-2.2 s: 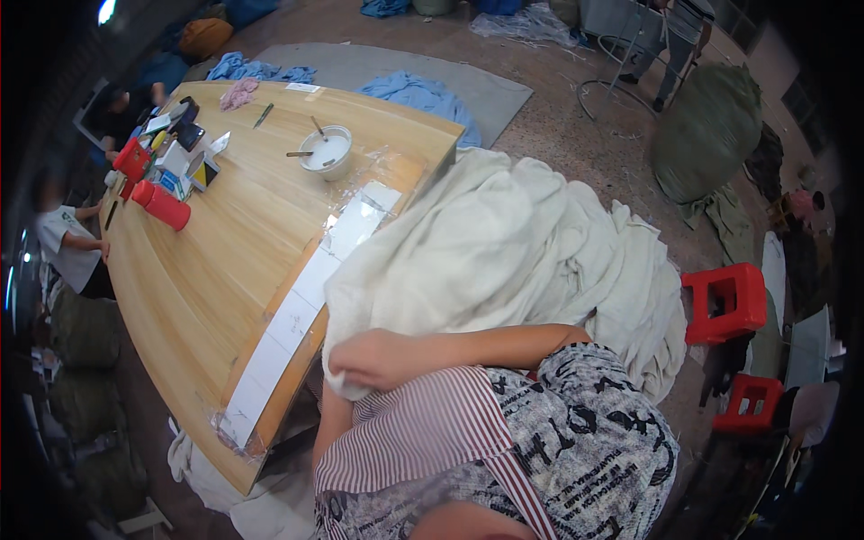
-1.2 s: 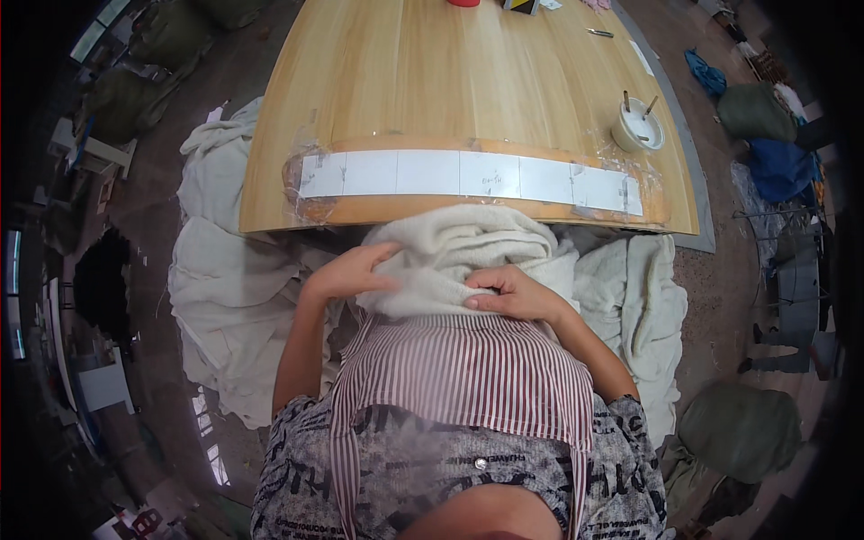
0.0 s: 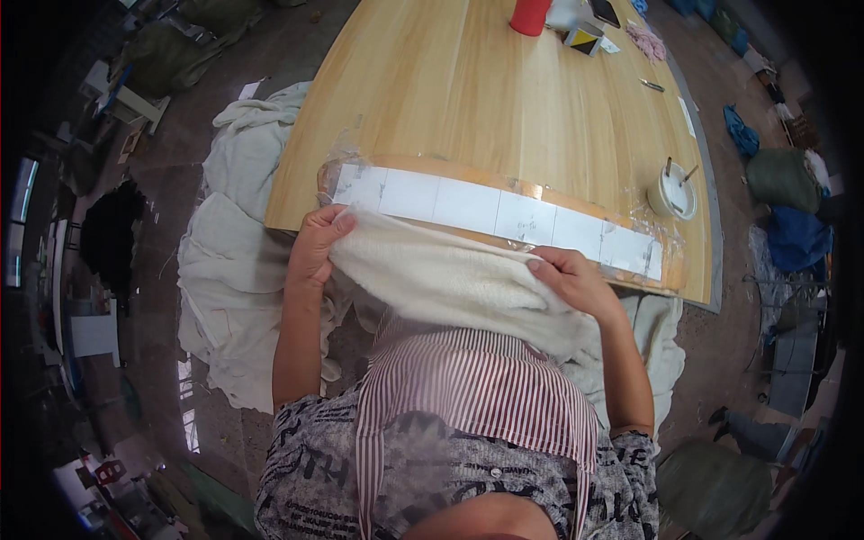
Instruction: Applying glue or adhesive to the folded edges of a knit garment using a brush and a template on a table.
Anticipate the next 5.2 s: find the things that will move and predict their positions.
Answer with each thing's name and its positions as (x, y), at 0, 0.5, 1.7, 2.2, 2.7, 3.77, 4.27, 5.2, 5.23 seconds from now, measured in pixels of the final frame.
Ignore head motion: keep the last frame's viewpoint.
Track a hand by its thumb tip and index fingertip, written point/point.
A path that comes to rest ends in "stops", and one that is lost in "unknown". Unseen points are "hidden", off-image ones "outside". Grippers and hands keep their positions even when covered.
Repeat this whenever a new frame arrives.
white knit garment: (445, 281) (454, 249) (467, 254) (464, 245) (497, 249) (467, 254) (477, 248) (525, 284) (525, 283)
left hand: (351, 234)/(356, 223) (366, 193)/(372, 192) (370, 203)/(359, 206) (371, 197)/(359, 199) (376, 196)/(363, 198) (575, 287)/(579, 286) (557, 268)/(550, 278) (572, 241)/(576, 226) (575, 230)/(580, 211)
right hand: (528, 278)/(526, 277) (540, 212)/(545, 220) (579, 295)/(589, 276) (572, 293)/(571, 282) (629, 258)/(625, 256) (582, 263)/(575, 258) (574, 227)/(574, 235) (598, 251)/(591, 246) (599, 249)/(591, 243)

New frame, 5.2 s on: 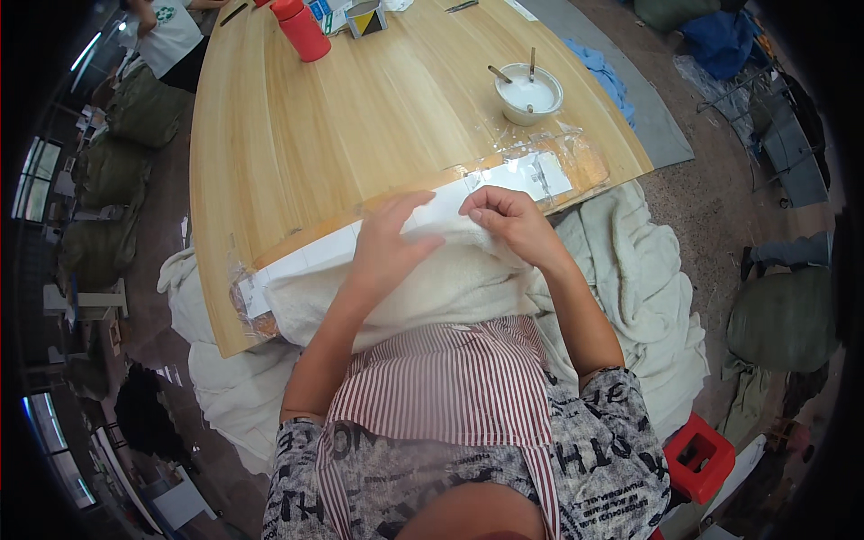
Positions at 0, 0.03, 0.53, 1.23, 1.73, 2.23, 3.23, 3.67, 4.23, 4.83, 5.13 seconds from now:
white knit garment: (419, 290) (418, 290) (436, 292) (390, 289) (378, 290) (377, 279) (373, 279) (376, 272) (349, 296) (374, 267) (372, 263)
left hand: (430, 227)/(428, 209) (428, 215)/(422, 194) (434, 239)/(436, 233) (440, 278)/(444, 268) (436, 270)/(441, 278) (432, 263)/(436, 268) (424, 255)/(432, 270) (432, 244)/(434, 250) (441, 228)/(451, 236) (450, 254)/(448, 237) (475, 258)/(464, 250)
right hand: (472, 213)/(463, 212) (471, 210)/(462, 210) (467, 215)/(469, 209) (445, 229)/(449, 237) (435, 231)/(441, 236) (440, 218)/(442, 225) (430, 217)/(434, 222) (434, 208)/(438, 213) (456, 259)/(455, 232) (477, 182)/(479, 181) (471, 186)/(477, 184)

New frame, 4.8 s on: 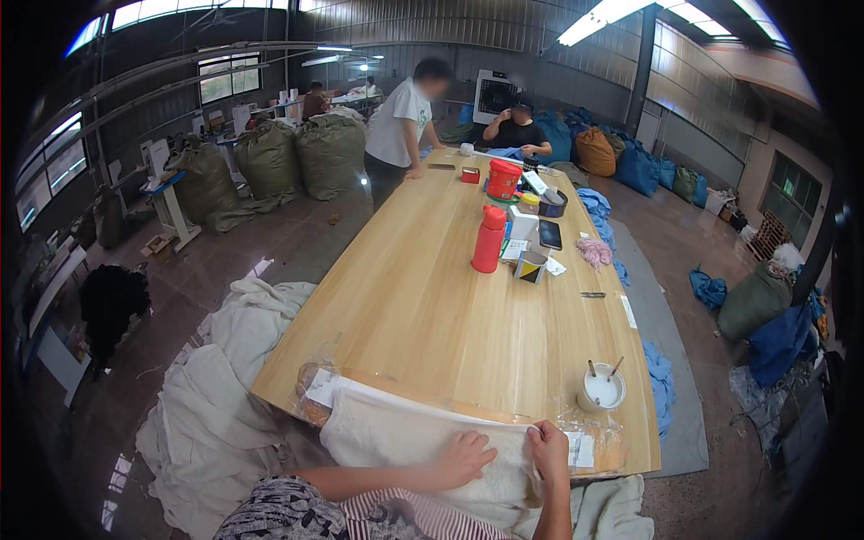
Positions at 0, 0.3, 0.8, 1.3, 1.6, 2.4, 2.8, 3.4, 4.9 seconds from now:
white knit garment: (419, 443) (418, 439) (417, 445) (428, 448) (427, 456) (429, 449) (432, 455) (444, 460) (428, 471)
left hand: (479, 470)/(487, 458) (495, 483)/(490, 473) (505, 469)/(506, 456) (499, 462)/(504, 449) (497, 472)/(505, 460) (512, 468)/(516, 455) (512, 488)/(526, 451) (507, 486)/(523, 455) (486, 482)/(488, 481)
right hand: (531, 432)/(532, 432) (525, 433)/(529, 434) (525, 436)/(528, 437) (524, 434)/(527, 434) (526, 448)/(528, 450) (539, 453)/(548, 446) (556, 431)/(569, 432) (586, 388)/(592, 381) (504, 456)/(500, 461)

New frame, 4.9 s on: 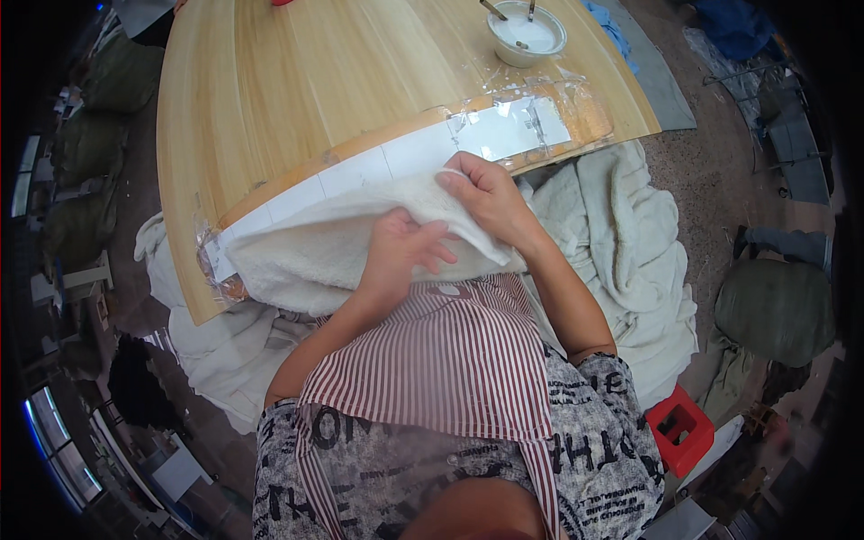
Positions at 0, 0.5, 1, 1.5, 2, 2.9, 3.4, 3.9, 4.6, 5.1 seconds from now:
white knit garment: (365, 254) (361, 247) (358, 248) (357, 248) (354, 248) (361, 227) (374, 215) (365, 224) (361, 211) (359, 210)
thin glue brush: (521, 45) (521, 45) (521, 45) (521, 45) (521, 45) (521, 45) (521, 45) (521, 45) (554, 19) (553, 29)
left hand: (439, 224)/(443, 217) (430, 218)/(438, 213) (426, 220)/(432, 219) (428, 218)/(432, 213) (426, 215)/(435, 223) (465, 202)/(456, 169) (468, 200)/(460, 156) (470, 201)/(464, 159) (475, 197)/(473, 152) (476, 194)/(473, 150)
right hand: (440, 178)/(441, 185) (443, 176)/(446, 180) (432, 188)/(434, 192) (434, 188)/(438, 185) (454, 224)/(448, 197) (461, 142)/(466, 135) (493, 129)/(504, 123) (500, 103)/(516, 79) (550, 12)/(549, 22) (549, 20)/(547, 32)

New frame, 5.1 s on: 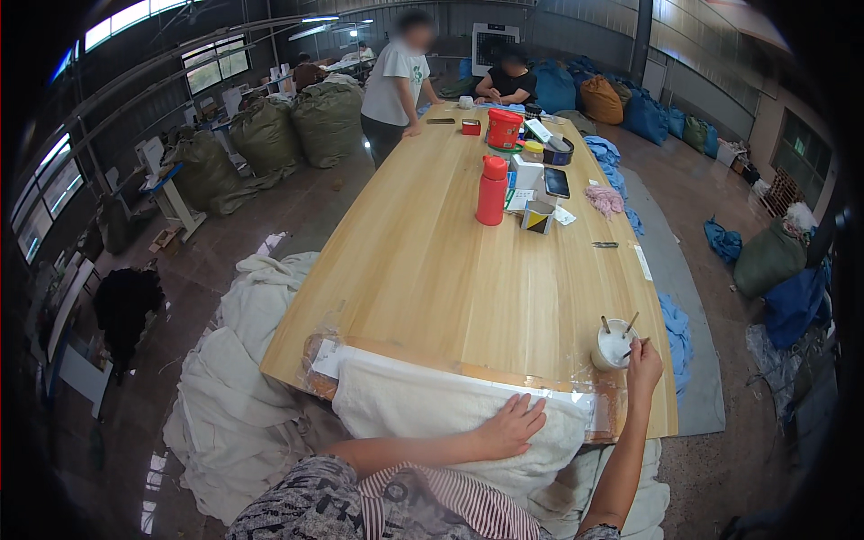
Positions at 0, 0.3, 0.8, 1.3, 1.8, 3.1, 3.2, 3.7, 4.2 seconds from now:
white knit garment: (439, 412) (436, 415) (446, 418) (443, 421) (437, 425) (424, 424) (428, 418) (446, 421) (439, 415)
thin glue brush: (635, 350) (634, 362) (574, 400) (572, 404) (513, 394) (416, 368) (450, 358) (610, 365) (610, 365)
left hand: (523, 447)/(540, 416) (523, 454)/(539, 424) (518, 445)/(541, 415) (518, 452)/(539, 424) (530, 451)/(543, 422) (541, 438)/(554, 418) (536, 437)/(549, 416) (524, 445)/(543, 422) (528, 447)/(548, 421)
right hand: (636, 339)/(630, 347) (636, 354)/(635, 361) (579, 398)/(570, 399) (578, 399)/(569, 400) (513, 391)/(514, 391) (415, 370)/(416, 365) (456, 362)/(454, 357) (605, 379)/(622, 364) (567, 422)/(583, 409)

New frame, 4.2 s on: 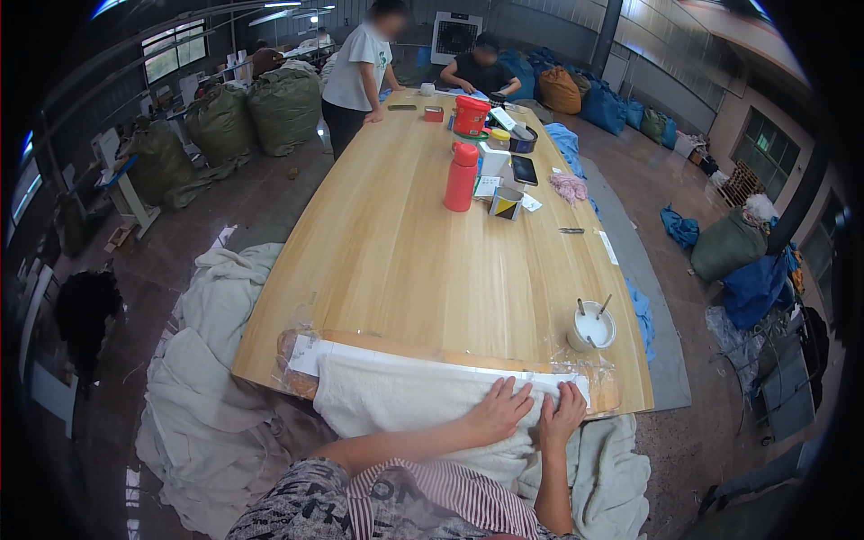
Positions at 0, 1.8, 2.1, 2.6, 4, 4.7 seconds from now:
white knit garment: (419, 402) (455, 524) (472, 493) (429, 514) (441, 476) (468, 448)
left hand: (512, 428)/(529, 400) (469, 436)/(488, 423) (476, 436)/(484, 435) (454, 468)/(464, 462) (488, 402)/(463, 386) (433, 423)/(443, 411)
right hand: (547, 400)/(561, 386) outside outside (451, 488)/(457, 480) (549, 519)/(564, 507) (562, 447)/(573, 445)

